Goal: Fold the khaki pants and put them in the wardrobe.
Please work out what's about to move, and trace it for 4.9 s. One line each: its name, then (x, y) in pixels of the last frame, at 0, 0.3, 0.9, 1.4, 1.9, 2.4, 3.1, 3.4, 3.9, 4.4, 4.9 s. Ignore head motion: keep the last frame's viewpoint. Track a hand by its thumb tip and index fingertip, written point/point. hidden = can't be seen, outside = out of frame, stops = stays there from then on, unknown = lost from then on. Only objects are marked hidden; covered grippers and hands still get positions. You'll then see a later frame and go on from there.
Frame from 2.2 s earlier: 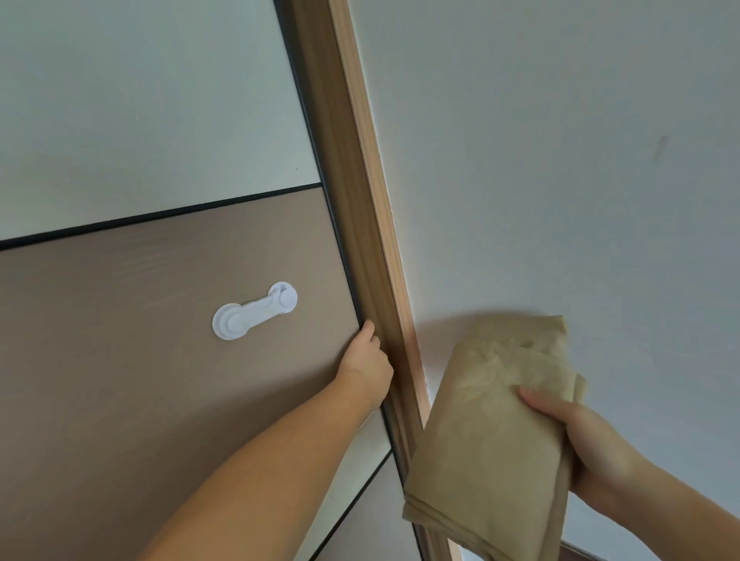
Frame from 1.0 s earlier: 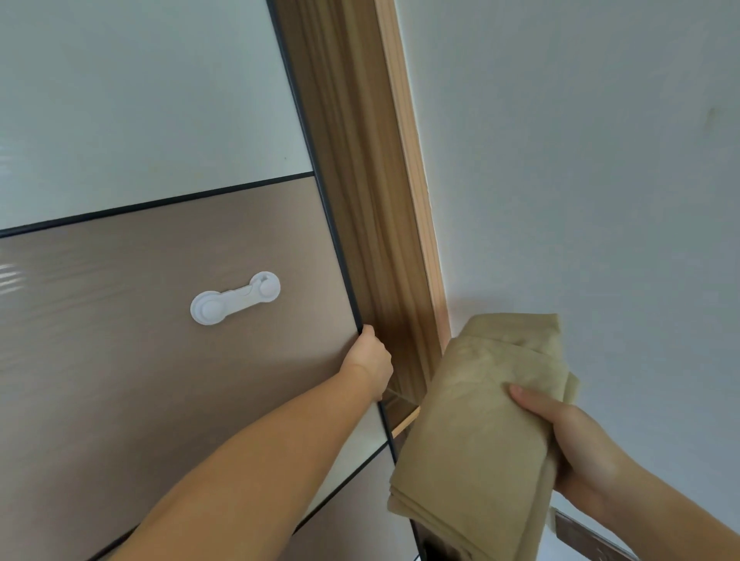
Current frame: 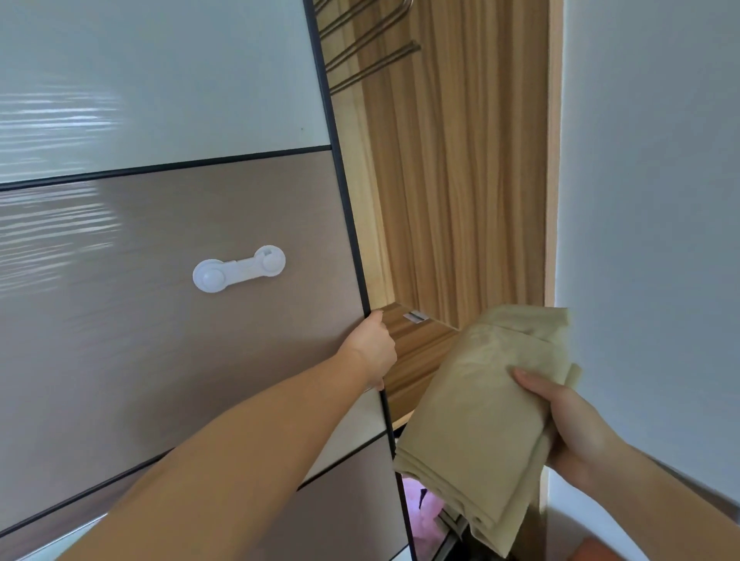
folded khaki pants: (488, 416) (440, 429) (366, 433) (330, 405) (355, 360) (334, 319) (315, 345) (314, 352) (310, 347) stops
sliding wardrobe door: (173, 295) (106, 320) outside outside (55, 316) hidden hidden hidden hidden hidden hidden
left hand: (388, 381)/(367, 357) (348, 405)/(329, 377) (243, 462)/(221, 418) (254, 387)/(245, 421) (330, 329)/(333, 335) (314, 304)/(313, 319) (289, 353)/(286, 362) (287, 354)/(278, 365) (322, 338)/(314, 332) (374, 339)/(373, 315) (468, 448)/(479, 417)
right hand: (508, 372)/(501, 368) (453, 385)/(449, 379) (368, 401)/(372, 398) (324, 371)/(343, 368) (350, 319)/(343, 338) (364, 306)/(370, 308) (335, 323)/(343, 321) (334, 328)/(345, 325) (358, 315)/(361, 299) (422, 320)/(429, 296) (569, 496)/(589, 449)

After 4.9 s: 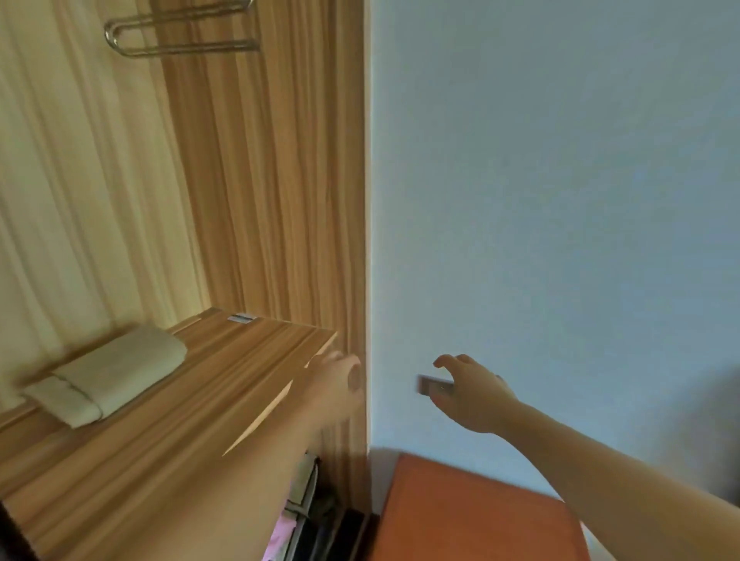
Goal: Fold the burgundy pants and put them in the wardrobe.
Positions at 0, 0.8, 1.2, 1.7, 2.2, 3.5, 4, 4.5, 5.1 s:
left hand: (362, 388)/(361, 365) outside unknown

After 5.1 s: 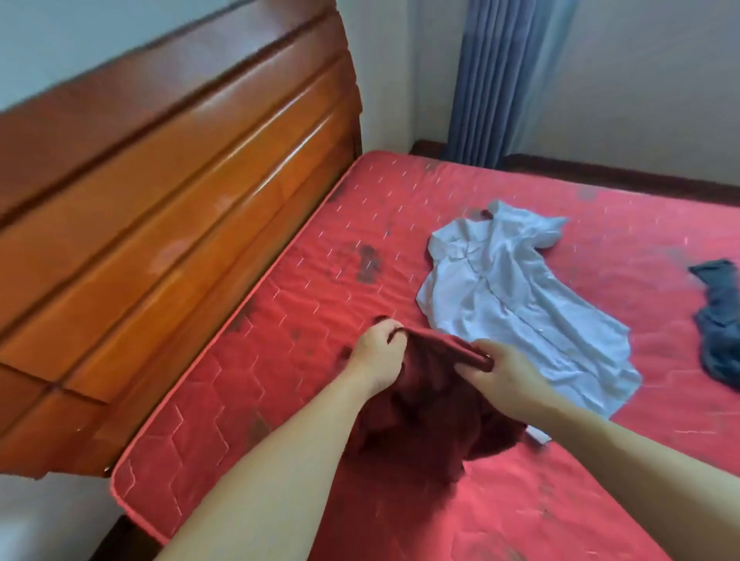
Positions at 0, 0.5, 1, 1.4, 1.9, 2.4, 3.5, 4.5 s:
burgundy garment: (428, 399) outside outside hidden outside hidden hidden hidden
left hand: (402, 332)/(410, 341) outside unknown
right hand: (456, 366)/(464, 368) outside unknown

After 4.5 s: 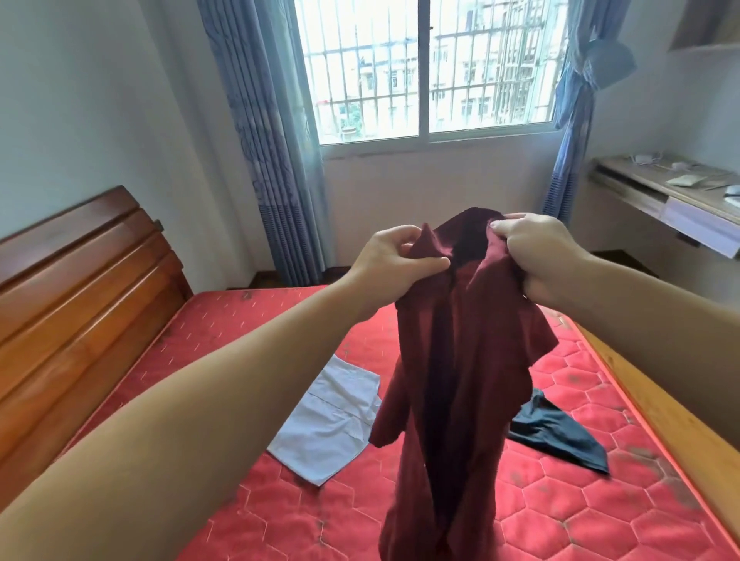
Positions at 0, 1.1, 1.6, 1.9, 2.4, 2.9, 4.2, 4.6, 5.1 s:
burgundy garment: (457, 382) (499, 368) (479, 421) (442, 423) (447, 420) (419, 399) (413, 384) (454, 370) (426, 357)
left hand: (443, 265)/(442, 252) (517, 282)/(470, 283) (480, 270)/(490, 277) (458, 260)/(456, 267) (387, 281)/(406, 247) (378, 257)/(392, 252) (356, 238)/(362, 237) (391, 233)/(390, 246) (372, 250)/(380, 257)
right hand: (488, 233)/(481, 228) (491, 206)/(500, 204) (502, 327)/(502, 300) (458, 333)/(457, 310) (483, 321)/(479, 314) (506, 313)/(531, 333) (488, 284)/(515, 289) (532, 213)/(532, 215) (463, 257)/(454, 264)

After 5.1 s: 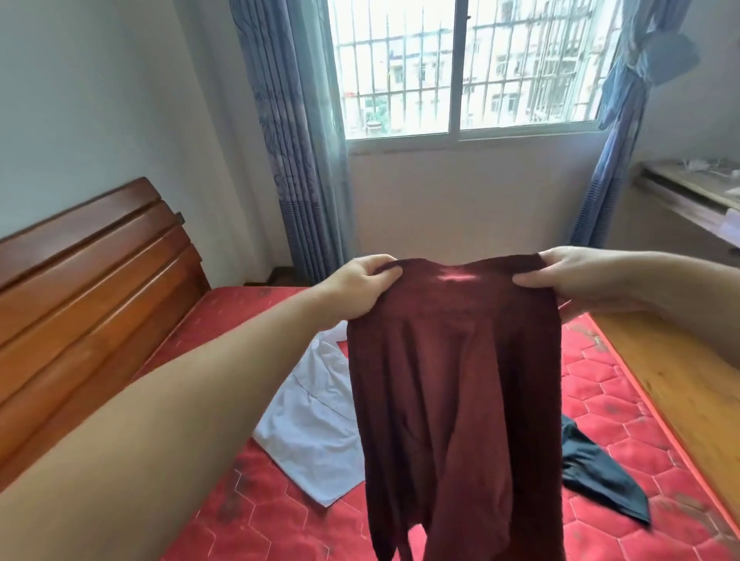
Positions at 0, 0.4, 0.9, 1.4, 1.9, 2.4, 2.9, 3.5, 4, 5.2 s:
burgundy garment: (460, 405) (415, 263) (414, 419) outside outside (406, 551) (411, 516) (411, 513) (407, 508) (391, 533)
left hand: (401, 271)/(410, 281) (397, 91)/(397, 99) (397, 457)/(386, 449) outside outside (376, 534)/(372, 538) (371, 447)/(369, 446) (391, 503)/(387, 479) outside/(310, 554) outside/(305, 552)
right hand: (510, 286)/(498, 292) (519, 77)/(515, 91) (500, 456)/(513, 467) outside outside (451, 543)/(446, 540) (426, 440)/(428, 441) (420, 508)/(419, 485) outside outside

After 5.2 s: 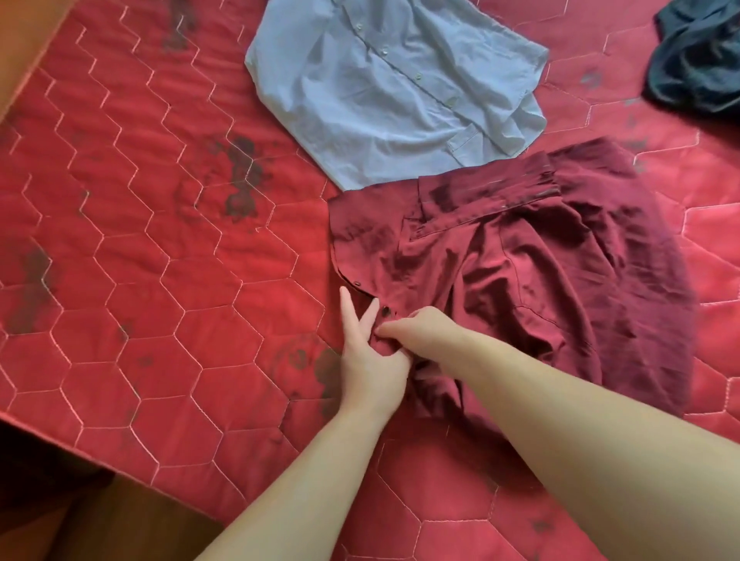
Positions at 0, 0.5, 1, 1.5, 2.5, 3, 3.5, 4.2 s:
burgundy garment: (515, 289) (564, 294) (563, 301) (555, 294) (536, 303) (535, 299) (540, 293) (552, 286)
left hand: (413, 345)/(348, 283) (541, 393)/(554, 332) (483, 347)/(445, 302) (485, 398)/(497, 374) (443, 389)/(463, 365) (447, 416)/(455, 409) (499, 479)/(509, 434) (515, 420)/(538, 402)
right hand: (371, 329)/(388, 340) (544, 357)/(520, 359) (513, 271)/(548, 236) (544, 175)/(545, 197) (479, 200)/(472, 224) (478, 222)/(483, 230) (542, 427)/(587, 457) (578, 403)/(588, 392)

